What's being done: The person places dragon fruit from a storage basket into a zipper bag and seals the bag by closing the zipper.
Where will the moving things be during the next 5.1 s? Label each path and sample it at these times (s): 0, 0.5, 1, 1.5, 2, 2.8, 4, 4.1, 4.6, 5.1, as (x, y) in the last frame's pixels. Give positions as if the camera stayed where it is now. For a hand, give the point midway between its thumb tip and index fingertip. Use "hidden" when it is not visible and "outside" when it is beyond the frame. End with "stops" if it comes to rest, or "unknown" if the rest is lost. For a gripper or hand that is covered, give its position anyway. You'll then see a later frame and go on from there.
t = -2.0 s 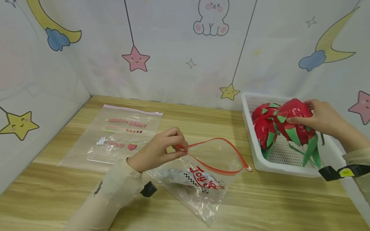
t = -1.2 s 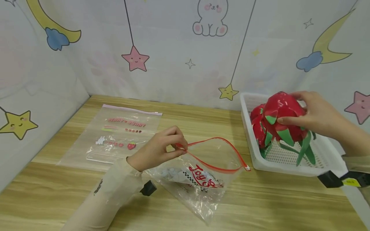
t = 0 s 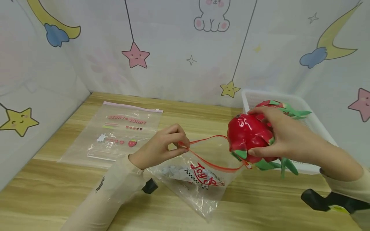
clear bag with red zipper: (199, 175) (199, 175) (199, 178) (197, 178) (195, 178) (193, 176) stops
red dragon fruit with green leaves: (251, 138) (241, 146) (227, 148) (218, 152) (214, 153) (209, 153) (208, 155) (209, 155) (208, 155) (204, 156)
right hand: (245, 132) (233, 141) (218, 145) (211, 149) (207, 151) (199, 149) (202, 149) (205, 150) (205, 150) (199, 150)

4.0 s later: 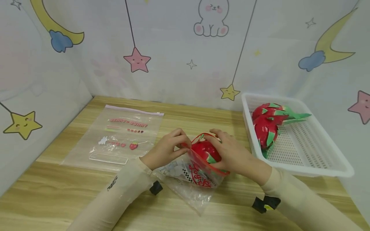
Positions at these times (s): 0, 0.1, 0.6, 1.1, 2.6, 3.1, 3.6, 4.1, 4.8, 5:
clear bag with red zipper: (194, 177) (195, 177) (194, 177) (192, 178) (189, 173) (190, 173) (189, 173) (188, 172) stops
red dragon fruit with green leaves: (208, 157) (208, 157) (208, 157) (204, 158) (202, 157) (202, 157) (202, 157) (202, 157) (199, 155) (199, 155)
left hand: (187, 149) (187, 149) (188, 149) (187, 149) (178, 140) (178, 141) (177, 141) (177, 141) (172, 139) (171, 138)
right hand: (202, 151) (205, 152) (205, 152) (199, 152) (233, 151) (234, 167) (227, 164) (223, 164) (229, 160) (230, 159)

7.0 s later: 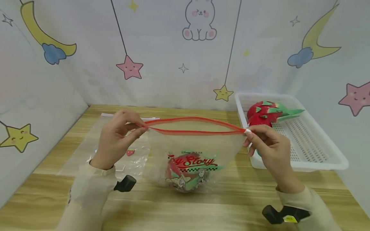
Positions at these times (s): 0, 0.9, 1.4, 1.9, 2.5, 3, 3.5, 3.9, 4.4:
clear bag with red zipper: (193, 157) (200, 152) (200, 151) (200, 151) (201, 153) (204, 154) stops
red dragon fruit with green leaves: (188, 171) (196, 168) stops
left hand: (144, 127) (154, 133) (152, 133) (153, 136) (158, 137) (163, 139) (165, 141) (166, 141) (166, 144)
right hand: (242, 134) (244, 127) (246, 125) (244, 125) (242, 126) (245, 127) (251, 123) (255, 117) (256, 113)

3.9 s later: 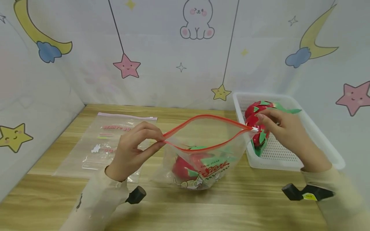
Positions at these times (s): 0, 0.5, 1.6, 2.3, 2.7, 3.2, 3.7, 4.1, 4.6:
red dragon fruit with green leaves: (257, 129) (257, 129) (257, 129) (253, 130) (251, 129) (250, 128) (251, 123) (259, 116) (265, 110)
left hand: (162, 142) (163, 145) (163, 147) (163, 147) (163, 147) (163, 147) (163, 147) (165, 146) (167, 147)
right hand: (252, 117) (254, 112) (257, 121) (251, 129) (251, 131) (251, 131) (253, 125) (263, 115) (270, 106)

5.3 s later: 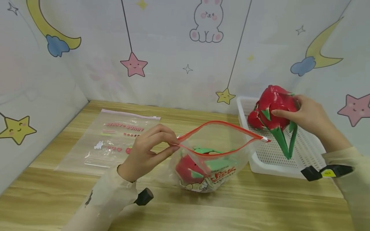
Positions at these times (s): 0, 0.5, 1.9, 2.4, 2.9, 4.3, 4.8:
clear bag with red zipper: (209, 158) (208, 158) (208, 158) (206, 158) (206, 160) (204, 165) (204, 166)
red dragon fruit with green leaves: (276, 108) (277, 103) (263, 100) (245, 110) (229, 123) (217, 135) (212, 139)
left hand: (175, 147) (175, 146) (178, 142) (182, 140) (183, 139) stops
right hand: (276, 105) (276, 102) (265, 96) (244, 107) (227, 120) (215, 135) (210, 138)

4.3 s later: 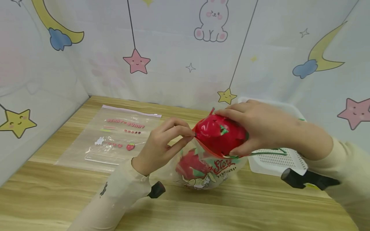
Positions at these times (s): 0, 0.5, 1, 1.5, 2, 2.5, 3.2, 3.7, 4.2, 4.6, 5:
clear bag with red zipper: (208, 163) (208, 164) (206, 166) (205, 166) (203, 164) (202, 164) (198, 163) stops
red dragon fruit with green leaves: (221, 134) (216, 137) (212, 142) (211, 144) (210, 143) (208, 144) (203, 143) (203, 144) (201, 142) stops
left hand: (189, 139) (189, 137) (188, 136) (184, 139) (183, 137) (183, 138) (175, 135) stops
right hand: (219, 134) (214, 137) (210, 143) (207, 143) (206, 142) (204, 144) (194, 138) (201, 138) (198, 137) (194, 137) (194, 138)

